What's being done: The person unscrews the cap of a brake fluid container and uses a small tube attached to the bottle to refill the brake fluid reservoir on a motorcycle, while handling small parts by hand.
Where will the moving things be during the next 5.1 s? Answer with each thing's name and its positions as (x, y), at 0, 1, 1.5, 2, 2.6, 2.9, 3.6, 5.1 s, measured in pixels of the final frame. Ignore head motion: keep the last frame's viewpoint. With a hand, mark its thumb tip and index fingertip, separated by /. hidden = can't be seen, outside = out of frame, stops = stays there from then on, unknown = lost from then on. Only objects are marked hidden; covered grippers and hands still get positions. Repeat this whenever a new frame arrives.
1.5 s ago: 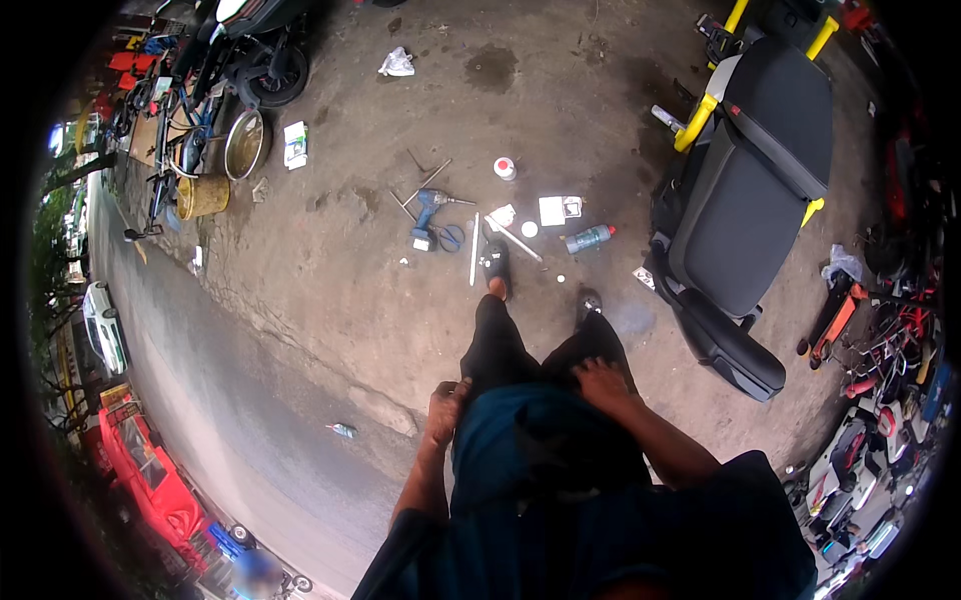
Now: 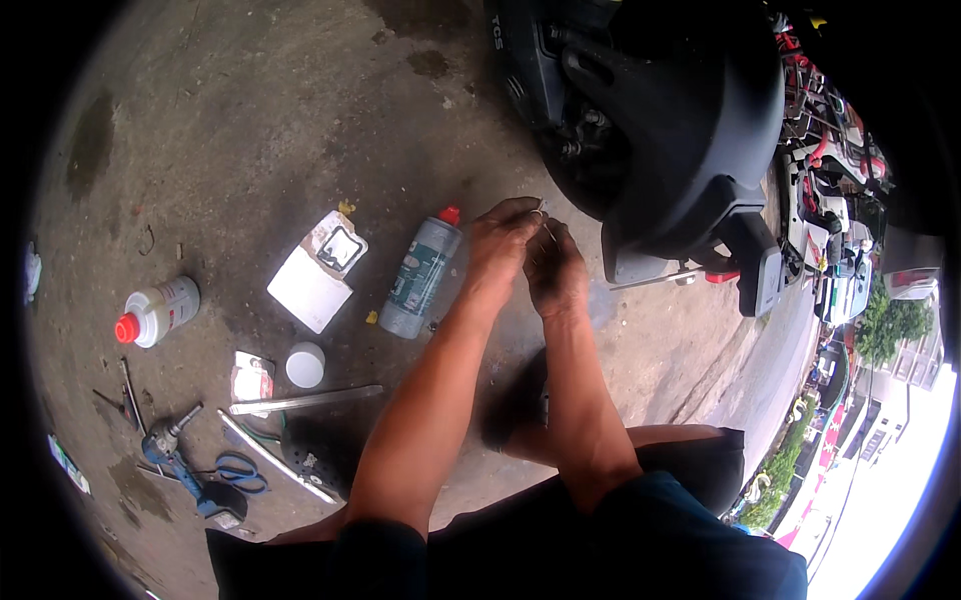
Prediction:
left hand: (537, 217)/(538, 210) (571, 203)/(572, 194) (572, 198)/(574, 194) (570, 200)/(566, 193) (580, 200)/(578, 192) (581, 203)/(572, 204) (581, 187)/(579, 194) (574, 197)/(579, 178)
right hand: (565, 225)/(549, 216) (571, 224)/(562, 215) (569, 220)/(556, 215) (565, 224)/(563, 209) (582, 220)/(571, 206) (578, 226)/(571, 208) (584, 219)/(570, 198) (557, 210)/(534, 190)

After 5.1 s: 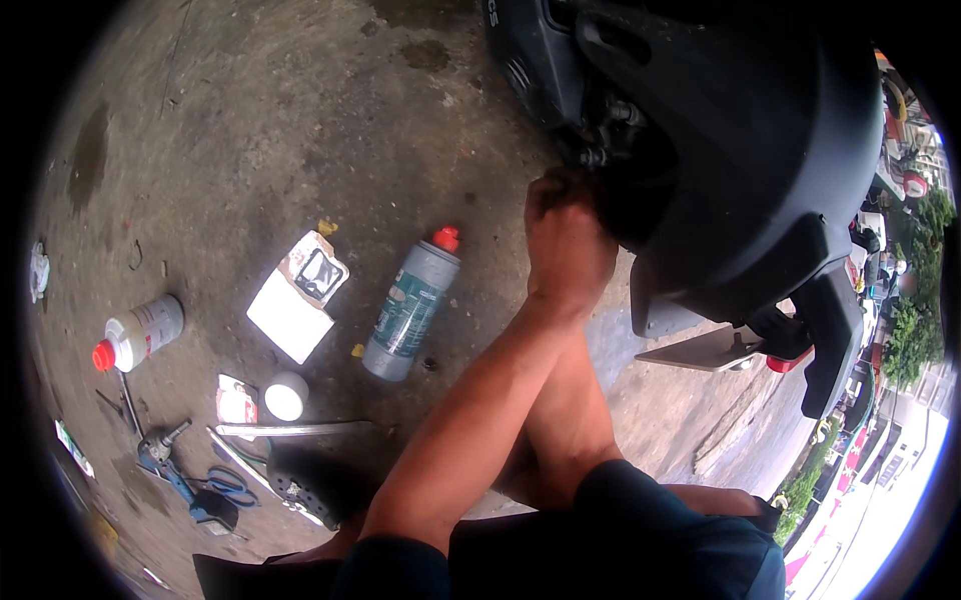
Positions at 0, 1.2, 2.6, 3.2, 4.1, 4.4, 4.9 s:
left hand: (599, 210)/(607, 186) (592, 199)/(597, 186) (599, 215)/(583, 194) (589, 198)/(593, 207) (593, 218)/(591, 207) (587, 234)/(583, 233) (583, 209)/(593, 218)
right hand: (580, 225)/(553, 199) (599, 238)/(576, 212) (591, 230)/(576, 206) (597, 239)/(582, 216) (595, 243)/(593, 222) (592, 236)/(605, 221) (595, 241)/(576, 224)

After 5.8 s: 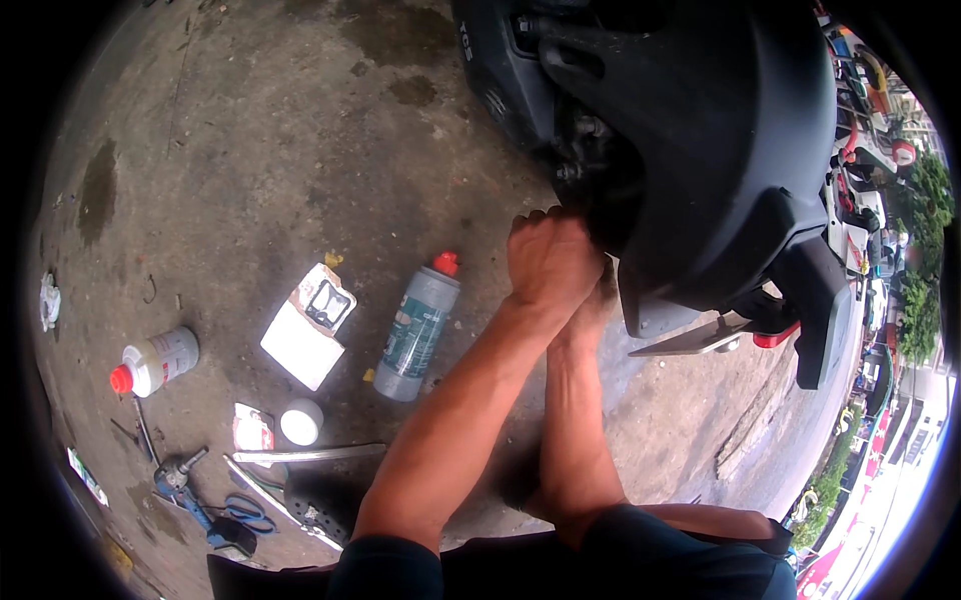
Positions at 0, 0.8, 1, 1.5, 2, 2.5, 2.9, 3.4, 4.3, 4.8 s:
grey bottle with teal label: (416, 331) (416, 331) (416, 331) (416, 331) (416, 331) (416, 331) (416, 331) (410, 335) (260, 278) (234, 420)
red nozzle cap: (446, 264) (446, 264) (446, 264) (446, 264) (446, 264) (446, 264) (446, 264) (443, 263) (447, 301) (457, 372)
small brass valve tool: hidden (584, 230) (582, 234) (583, 239) (489, 214) (393, 193) (367, 211) (335, 236) stops
left hand: (594, 223)/(578, 227) (573, 223)/(583, 223) (569, 221)/(578, 223) (584, 227)/(585, 228) (576, 236)/(582, 242) (385, 200)/(385, 194) (340, 211)/(333, 202) (240, 396)/(233, 388) (289, 247)/(273, 198) (273, 426)/(170, 292)
right hand: (578, 255)/(582, 237) (590, 247)/(574, 243) (584, 250)/(573, 245) (585, 255)/(576, 249) (606, 251)/(620, 241) (640, 219)/(668, 213) (604, 242)/(642, 239) (415, 272)/(488, 254) (395, 252)/(374, 232) (560, 257)/(488, 216)

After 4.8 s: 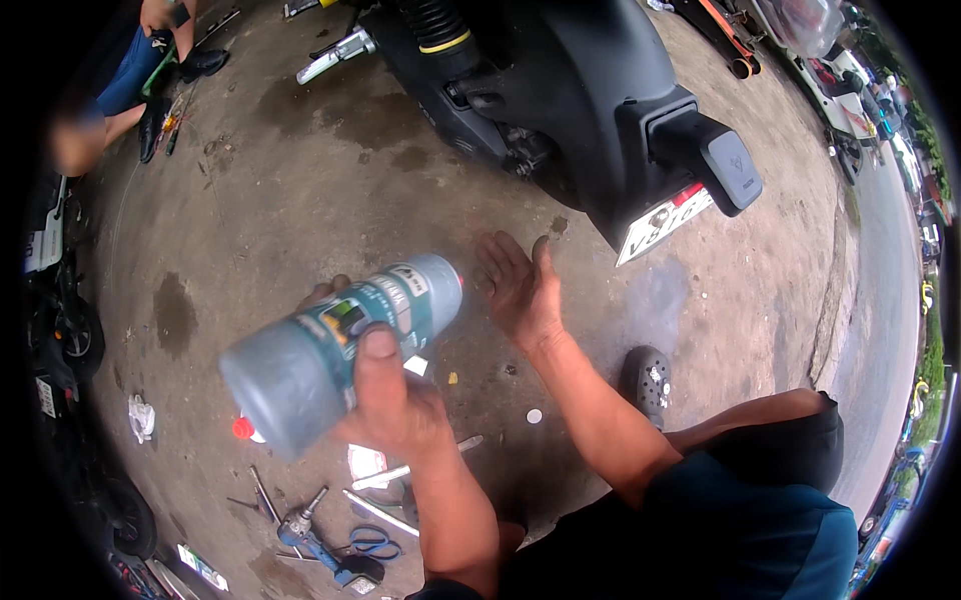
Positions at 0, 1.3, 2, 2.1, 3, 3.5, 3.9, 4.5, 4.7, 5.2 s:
grey bottle with teal label: (348, 345) (419, 307) (448, 291) (401, 345) (361, 336) (346, 333) (436, 270) (394, 279) (434, 274) (472, 296)
red nozzle cap: (461, 279) hidden hidden hidden hidden (440, 242) hidden hidden hidden (478, 292)
left hand: (371, 331)/(297, 300) (480, 279)/(406, 259) (478, 281)/(416, 262) (482, 309)/(397, 286) (406, 298)/(337, 283) (384, 315)/(320, 280) (476, 276)/(418, 250) (461, 281)/(384, 247) (455, 268)/(426, 256) (434, 297)/(444, 308)
right hand: (551, 230)/(494, 226) (570, 234)/(498, 233) (574, 222)/(497, 227) (578, 240)/(505, 241) (547, 227)/(480, 230) (572, 245)/(513, 245) (558, 228)/(481, 233) (583, 237)/(505, 232) (583, 232)/(502, 224) (454, 324)/(473, 262)

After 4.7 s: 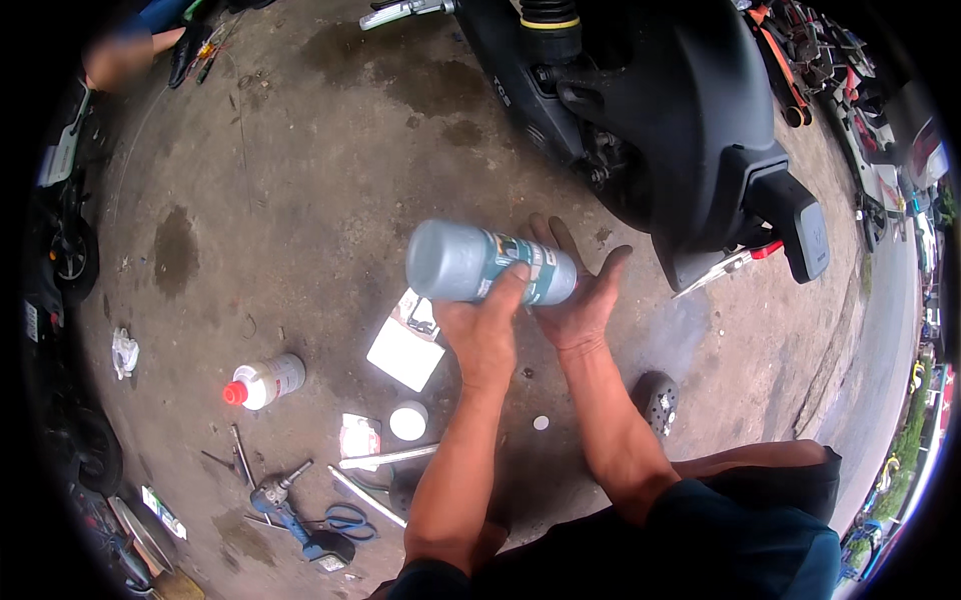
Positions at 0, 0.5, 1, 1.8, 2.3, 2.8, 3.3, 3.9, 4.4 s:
grey bottle with teal label: (491, 265) (513, 291) (475, 296) (461, 303) (482, 290) (506, 294) (504, 295) (503, 296) (472, 307)
red nozzle cap: hidden (523, 291) (473, 295) (449, 302) (413, 298) (380, 295) (376, 297) (373, 298) (462, 297)
small white seal disc: hidden hidden hidden hidden (483, 287) (512, 292) (445, 276) (368, 386) (368, 386)
left hand: (516, 264)/(480, 242) (468, 283)/(474, 296) (468, 318)/(462, 279) (459, 314)/(435, 298) (395, 261)/(389, 275) (510, 315)/(496, 270) (442, 287)/(446, 288) (383, 302)/(367, 285) (469, 304)/(451, 298)
right hand: (639, 250)/(552, 222) (486, 317)/(518, 256) (449, 318)/(470, 263) (441, 324)/(461, 270) (456, 317)/(485, 261) (482, 316)/(510, 262) (474, 321)/(508, 263) (472, 324)/(511, 261) (459, 331)/(476, 275)

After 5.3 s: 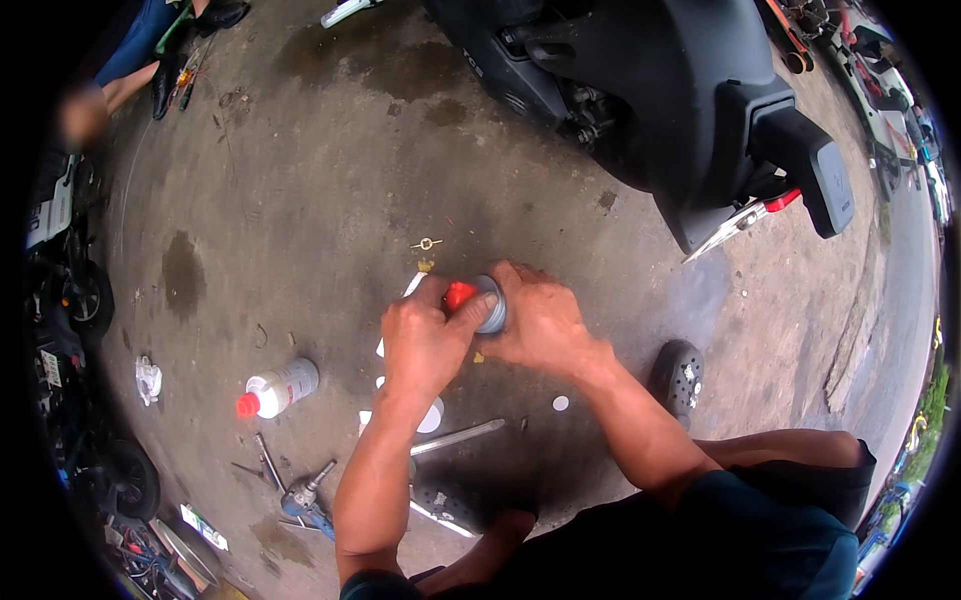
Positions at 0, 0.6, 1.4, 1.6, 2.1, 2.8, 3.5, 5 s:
grey bottle with teal label: (482, 304) (495, 317) (495, 311) (493, 311) (499, 306) (503, 286) (527, 260) (568, 278)
red nozzle cap: (459, 295) (472, 304) (472, 301) (472, 303) (474, 299) (493, 284) (535, 221) hidden
short clear tube: (522, 423) (522, 423) (522, 423) (522, 423) (522, 423) (522, 423) hidden (544, 291)
left hand: (481, 297)/(456, 301) (480, 324)/(468, 286) (491, 322)/(473, 296) (495, 304)/(467, 281) (500, 312)/(483, 288) (471, 292)/(472, 272) (576, 447)/(581, 443) (561, 308)/(548, 292)
right hand: (485, 338)/(494, 285) (498, 361)/(486, 305) (497, 339)/(502, 290) (492, 346)/(495, 293) (490, 351)/(484, 288) (486, 314)/(496, 254) (535, 223)/(539, 214) (588, 241)/(585, 240)

